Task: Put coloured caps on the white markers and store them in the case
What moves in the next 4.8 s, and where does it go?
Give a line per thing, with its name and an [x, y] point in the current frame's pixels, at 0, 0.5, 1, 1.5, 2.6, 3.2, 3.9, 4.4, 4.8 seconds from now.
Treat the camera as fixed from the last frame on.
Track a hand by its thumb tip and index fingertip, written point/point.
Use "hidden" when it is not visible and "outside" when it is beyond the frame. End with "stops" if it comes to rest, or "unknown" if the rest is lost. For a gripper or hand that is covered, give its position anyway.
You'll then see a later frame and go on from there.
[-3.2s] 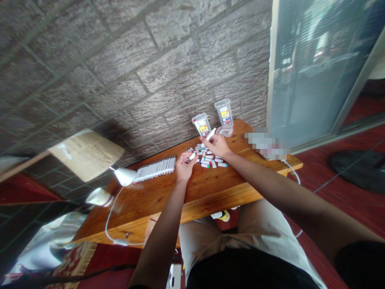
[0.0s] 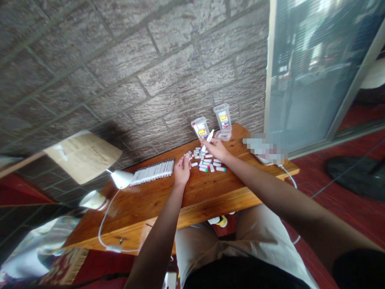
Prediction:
white marker: [208, 140] [202, 148] [201, 149] [200, 149] [201, 148] [206, 141] [203, 147] stops
white cap with green end: [183, 163] [183, 161] [183, 162] [183, 161] [187, 157] [193, 157] [194, 157] stops
left hand: [188, 155]/[191, 163] [189, 156]/[191, 160] [190, 157]/[191, 158] [189, 157]/[190, 157] [192, 157]/[191, 157] [196, 160]/[195, 158] stops
right hand: [200, 137]/[202, 147] [193, 148]/[199, 156] [193, 152]/[204, 158] [193, 152]/[204, 158] [193, 151]/[204, 157] [198, 142]/[201, 149] [195, 148]/[197, 152] [195, 148]/[198, 153] [194, 153]/[194, 153]

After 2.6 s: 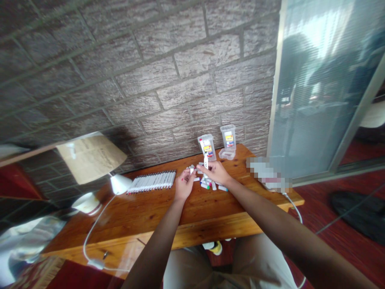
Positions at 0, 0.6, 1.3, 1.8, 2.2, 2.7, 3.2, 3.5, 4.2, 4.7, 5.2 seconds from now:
white marker: [206, 165] [212, 159] [208, 163] [208, 164] [211, 163] [209, 155] [206, 155] [202, 160] stops
white cap with green end: [191, 172] [197, 172] [197, 172] [198, 172] [200, 171] hidden hidden hidden hidden hidden hidden
right hand: [198, 166]/[208, 174] [204, 158]/[206, 165] [201, 164]/[202, 168] [200, 163]/[202, 169] [198, 169]/[198, 168] [201, 162]/[208, 172] [201, 164]/[207, 171] [199, 169]/[202, 169] [200, 168]/[201, 166] [201, 165]/[202, 167] [203, 164]/[202, 165]

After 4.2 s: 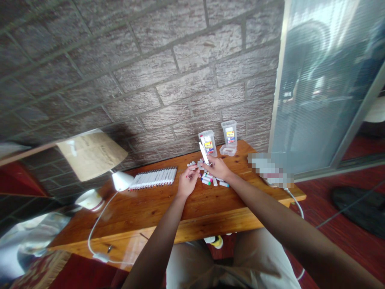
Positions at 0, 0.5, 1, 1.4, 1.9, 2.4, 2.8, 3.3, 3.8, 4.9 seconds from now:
right hand: [201, 164]/[202, 162] [202, 161]/[203, 163] [204, 160]/[203, 161] [206, 158]/[205, 161] [205, 157]/[204, 160] [204, 158]/[203, 160] [203, 159]/[202, 162] stops

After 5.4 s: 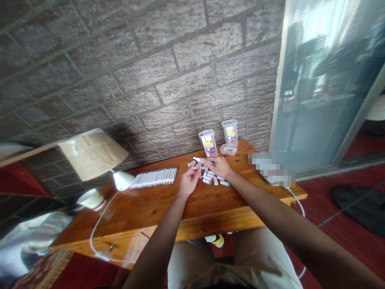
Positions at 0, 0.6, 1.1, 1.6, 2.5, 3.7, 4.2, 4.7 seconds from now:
white marker: [203, 161] [203, 161] [204, 159] [199, 161] [181, 166] [186, 165] stops
white cap with green end: hidden hidden hidden hidden [208, 177] [208, 177] [207, 174] [205, 161]
left hand: [201, 170]/[201, 169] [201, 170]/[201, 169] [201, 171]/[201, 170] [197, 167]/[201, 170] [182, 164]/[184, 170] [183, 164]/[183, 163] [183, 163]/[184, 162] [186, 164]/[188, 161]
right hand: [202, 161]/[203, 166] [202, 161]/[203, 166] [203, 159]/[207, 168] [201, 166]/[196, 162] [206, 163]/[204, 165] [204, 174]/[206, 176] [205, 176]/[205, 176] [204, 159]/[201, 159]

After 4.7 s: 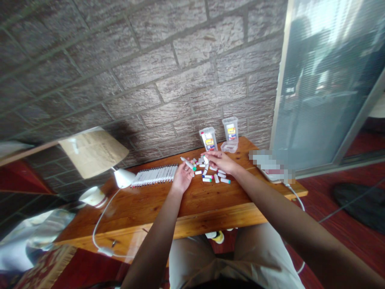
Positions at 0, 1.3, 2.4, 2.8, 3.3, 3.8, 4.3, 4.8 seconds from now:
white marker: [188, 163] [187, 164] [198, 164] stops
white cap with green end: [193, 168] [189, 172] [192, 177] stops
white cap with green end: [206, 159] [207, 161] [208, 149] [207, 151] [205, 154] stops
left hand: [186, 161]/[188, 159] [187, 159]/[190, 159] [200, 167]/[199, 166] stops
right hand: [204, 156]/[202, 157] [203, 164]/[200, 163] [210, 148]/[209, 146] [208, 150]/[206, 147] [206, 153]/[204, 148] [203, 159]/[203, 156] [202, 164]/[202, 160] [206, 152]/[205, 159]

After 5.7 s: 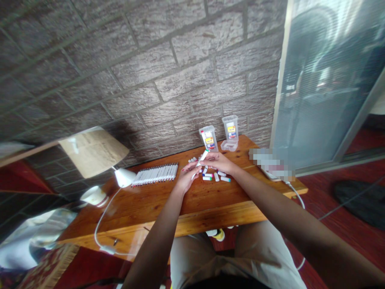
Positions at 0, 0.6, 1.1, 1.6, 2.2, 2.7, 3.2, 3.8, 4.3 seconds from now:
white marker: [200, 162] [206, 157] [209, 153] [220, 150] [225, 151] [225, 153] [211, 156] stops
white cap with green end: [197, 172] [202, 169] [204, 164] [215, 161] [217, 162] [219, 163] [205, 168] [195, 163] [200, 161]
white cap with green end: [205, 153] [211, 144] [214, 141] [224, 138] [233, 142] [233, 143] [217, 144] [216, 150] [217, 150]
right hand: [201, 164]/[201, 163] [207, 151]/[208, 153] [208, 149]/[210, 149] [229, 132]/[219, 147] [241, 132]/[231, 150] [238, 133]/[232, 149] [211, 141]/[209, 152] [204, 154]/[205, 155] [208, 146]/[212, 153]

